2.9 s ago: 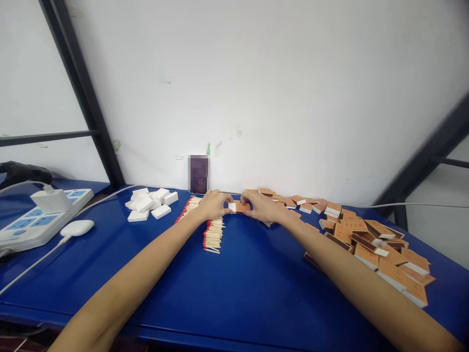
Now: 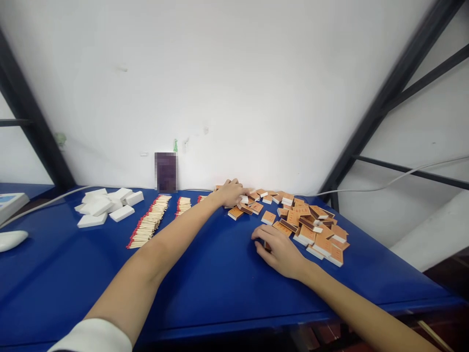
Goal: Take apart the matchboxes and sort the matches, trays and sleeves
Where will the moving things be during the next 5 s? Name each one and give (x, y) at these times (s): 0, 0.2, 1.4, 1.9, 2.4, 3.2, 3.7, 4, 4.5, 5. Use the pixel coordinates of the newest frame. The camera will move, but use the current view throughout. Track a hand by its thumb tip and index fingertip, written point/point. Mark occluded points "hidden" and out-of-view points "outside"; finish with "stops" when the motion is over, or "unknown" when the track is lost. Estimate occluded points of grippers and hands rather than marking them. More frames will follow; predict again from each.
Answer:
brown matchbox sleeve: hidden hidden hidden (209, 221) (214, 213) (215, 209) (206, 211) (206, 211) (208, 212) (210, 210)
left hand: (241, 198)/(249, 196) (240, 200)/(246, 199) (101, 236)/(108, 219) (199, 208)/(208, 206) (197, 211)/(201, 212) (214, 217)/(216, 203) (215, 212)/(214, 206) (213, 212)/(213, 207) (213, 214)/(212, 205) (209, 215)/(216, 204)
right hand: (258, 242)/(252, 243) (258, 242)/(253, 242) (202, 221)/(202, 214) (212, 223)/(213, 214) (217, 212)/(222, 210) (219, 205)/(222, 206) (219, 208)/(210, 211) (216, 212)/(211, 213) (214, 211)/(208, 208) (214, 210)/(211, 209)

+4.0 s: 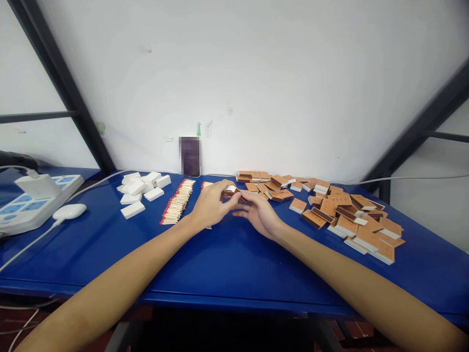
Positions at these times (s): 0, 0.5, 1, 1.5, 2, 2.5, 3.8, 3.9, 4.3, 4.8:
brown matchbox sleeve: (230, 193) (233, 194) (234, 192) (235, 198) (232, 193) (241, 192) hidden hidden hidden hidden
white matchbox tray: (232, 189) (237, 192) (231, 195) (227, 197) (224, 192) (227, 191) (226, 177) (212, 164) (152, 171) hidden
left hand: (238, 194)/(237, 189) (238, 196)/(236, 187) (233, 197)/(240, 187) (227, 202)/(234, 190) (224, 196)/(230, 185) (222, 195)/(227, 184) (221, 180)/(221, 174) (208, 173)/(208, 166) (157, 175)/(153, 167) (153, 176)/(150, 169)
right hand: (241, 194)/(235, 196) (239, 192)/(233, 190) (238, 192)/(235, 191) (238, 203)/(230, 193) (235, 198)/(228, 191) (244, 196)/(236, 190) (295, 230)/(286, 227) (287, 234)/(273, 228) (237, 221)/(228, 216) (235, 212)/(225, 204)

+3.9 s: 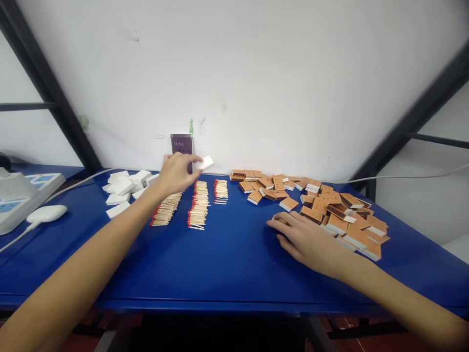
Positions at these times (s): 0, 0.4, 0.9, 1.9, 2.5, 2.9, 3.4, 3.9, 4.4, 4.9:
white matchbox tray: (205, 162) (141, 169) hidden hidden hidden hidden hidden hidden hidden hidden
brown matchbox sleeve: hidden hidden hidden (244, 205) (244, 205) (240, 203) (238, 198) (234, 196) (225, 194) (226, 196)
white matchbox tray: hidden hidden hidden (234, 204) (233, 203) (231, 197) hidden hidden hidden (216, 196)
left hand: (201, 171)/(201, 164) (146, 174)/(142, 165) (142, 174)/(139, 167) (154, 185)/(154, 179) (161, 176)/(160, 170) (198, 182)/(203, 178) (241, 207)/(249, 187) (231, 208)/(240, 185) (217, 189)/(215, 192) (215, 199)/(216, 196)
right hand: (280, 233)/(266, 227) (230, 221)/(221, 216) (228, 211)/(218, 204) (248, 216)/(238, 199) (246, 215)/(238, 199) (247, 201)/(238, 197) (243, 200)/(236, 189) (233, 206)/(232, 190) (226, 199)/(222, 190) (225, 201)/(223, 193)

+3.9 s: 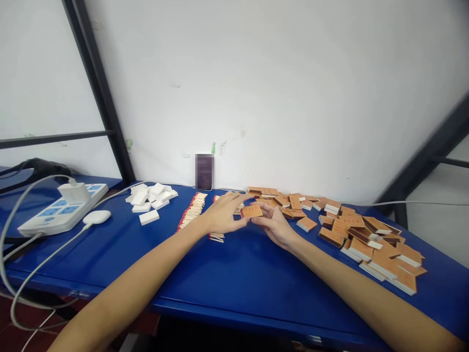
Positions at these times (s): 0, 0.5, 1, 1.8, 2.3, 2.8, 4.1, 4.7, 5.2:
brown matchbox sleeve: (252, 211) (244, 209) (244, 211) (251, 211) (275, 195) hidden hidden hidden hidden
white matchbox tray: hidden hidden (235, 211) (238, 211) (238, 212) (239, 210) (172, 188) hidden hidden
left hand: (250, 223)/(258, 201) (236, 204)/(235, 207) (233, 213)/(235, 211) (231, 215)/(235, 210) (231, 216)/(234, 211) (231, 214)/(232, 212) (176, 191)/(170, 184) (181, 187)/(174, 183) (184, 182)/(183, 179)
right hand: (252, 221)/(250, 206) (245, 214)/(241, 205) (243, 216)/(242, 208) (251, 217)/(246, 201) (278, 201)/(276, 199) (302, 192)/(302, 200) (317, 206)/(318, 204) (308, 208)/(301, 204) unknown

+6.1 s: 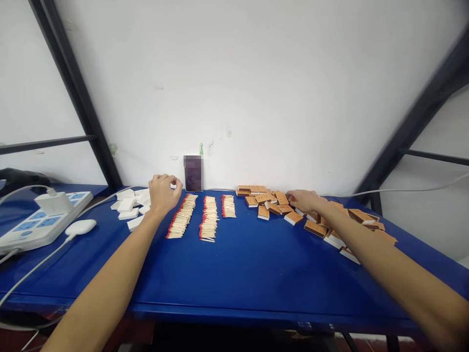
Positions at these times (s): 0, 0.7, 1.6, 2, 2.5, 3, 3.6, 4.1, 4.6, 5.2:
brown matchbox sleeve: hidden (282, 187) (267, 226) (262, 227) (247, 214) (245, 214) (240, 215) (242, 212) (237, 214) (243, 214)
white matchbox tray: hidden hidden (272, 232) (258, 224) (240, 215) hidden hidden (231, 212) stops
left hand: (177, 181)/(178, 187) (181, 184)/(182, 189) (196, 188)/(196, 195) (197, 190)/(197, 196) (230, 213)/(234, 201) (235, 223)/(241, 208) (231, 218)/(242, 208) (228, 215)/(236, 208) (228, 219)/(235, 210) (223, 219)/(229, 210)
right hand: (291, 202)/(286, 198) (278, 183)/(276, 181) (260, 221)/(258, 223) (256, 224)/(256, 223) (249, 205)/(249, 208) (251, 216)/(255, 207) (245, 209)/(239, 217) (246, 220)/(238, 206) (242, 220)/(234, 207) (250, 220)/(242, 210)

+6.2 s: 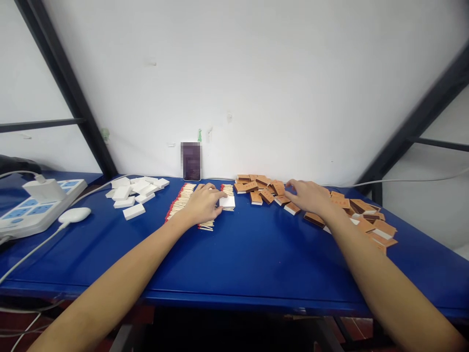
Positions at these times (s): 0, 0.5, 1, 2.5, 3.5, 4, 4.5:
white matchbox tray: (227, 201) (229, 199) (184, 170) hidden (170, 190) stops
brown matchbox with white tray: (292, 208) (293, 208) (292, 213) (241, 222) (238, 202) (212, 181) (212, 184)
left hand: (221, 205)/(226, 198) (224, 204)/(228, 195) (183, 175)/(184, 168) (202, 180)/(205, 182) (233, 207)/(239, 194) (218, 181)/(219, 175) (220, 183)/(221, 177)
right hand: (285, 190)/(286, 189) (286, 205)/(285, 196) (285, 216)/(272, 204) (236, 223)/(228, 205) (241, 204)/(241, 194) (236, 220)/(231, 220) (230, 229)/(224, 219)

